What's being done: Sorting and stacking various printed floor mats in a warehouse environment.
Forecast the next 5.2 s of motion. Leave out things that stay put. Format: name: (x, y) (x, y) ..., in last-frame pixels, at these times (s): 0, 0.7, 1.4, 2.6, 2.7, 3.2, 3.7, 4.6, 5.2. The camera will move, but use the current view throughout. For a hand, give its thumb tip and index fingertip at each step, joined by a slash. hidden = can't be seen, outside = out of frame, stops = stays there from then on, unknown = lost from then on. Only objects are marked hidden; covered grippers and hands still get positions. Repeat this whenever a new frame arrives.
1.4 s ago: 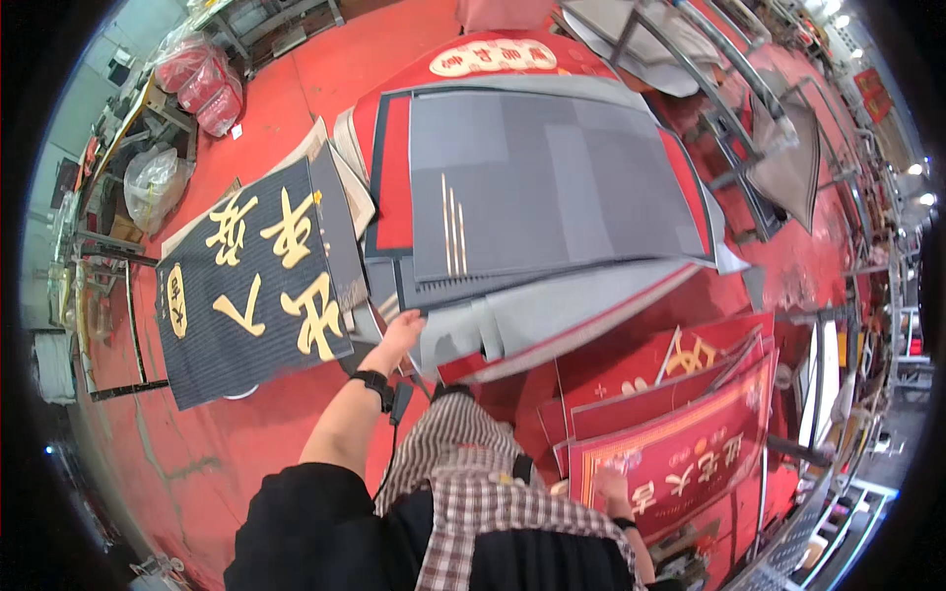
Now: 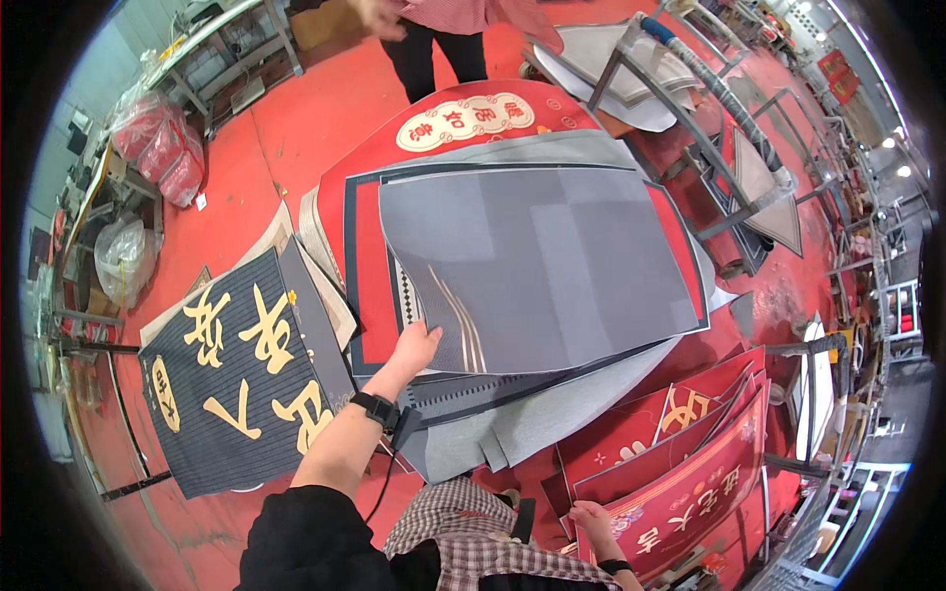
gray patchwork mat with gold stripes: (535, 270) (491, 227) (654, 71) stops
stack of beige, red and dark gray bordered mats: (378, 288) (378, 288) (378, 288) (378, 288) (378, 288) (378, 288) (378, 288) (378, 288) (514, 267)
left hand: (437, 331)/(432, 327) (332, 338)/(329, 335) (478, 495)/(470, 476) (501, 504)/(491, 484) (499, 504)/(490, 484) (500, 508)/(493, 490) (443, 435)/(433, 423) (410, 351)/(417, 360) (415, 360)/(401, 377)
right hand: (576, 510)/(575, 505) (565, 502)/(564, 507) (626, 457)/(621, 450) (627, 463)/(624, 466) (625, 464)/(623, 469) (629, 469)/(627, 474) (626, 475)/(622, 476) (585, 496)/(580, 494) (594, 491)/(589, 488)

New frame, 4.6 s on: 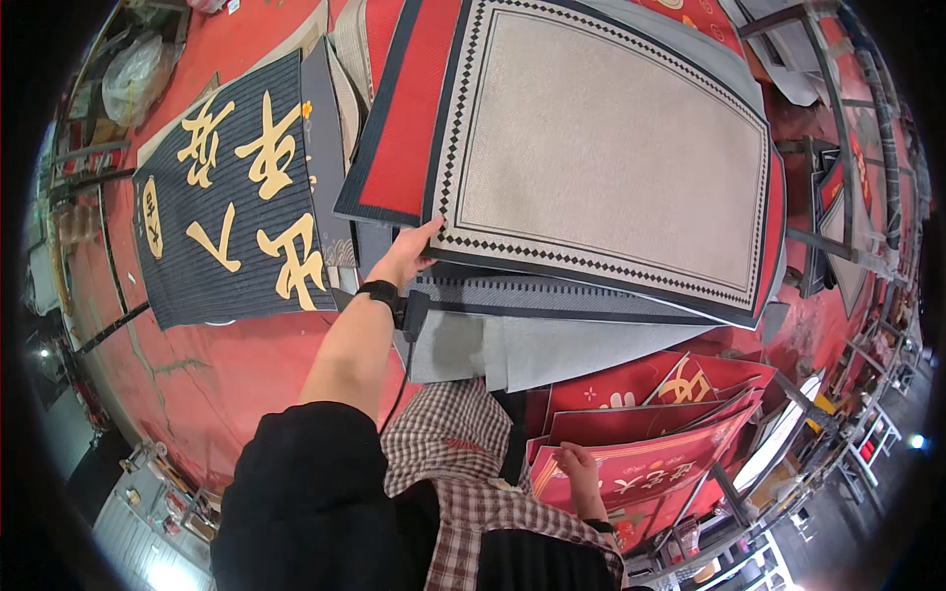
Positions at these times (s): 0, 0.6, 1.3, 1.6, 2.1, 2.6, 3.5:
stack of beige, red and dark gray bordered mats: (606, 145) (603, 153) (609, 161) (645, 163) (681, 173) (619, 208) (754, 316)
left hand: (436, 213)/(441, 224) (438, 222)/(415, 235) (437, 209)/(431, 216) (515, 136)/(507, 117) (490, 342)/(459, 248) (416, 360)/(384, 295) (792, 439)/(775, 436)
right hand: (567, 451)/(562, 444) (578, 451)/(574, 443) (561, 450)/(557, 443) (586, 439)/(581, 428) (712, 373)/(675, 352) (703, 308)/(691, 313) (786, 484)/(785, 478)

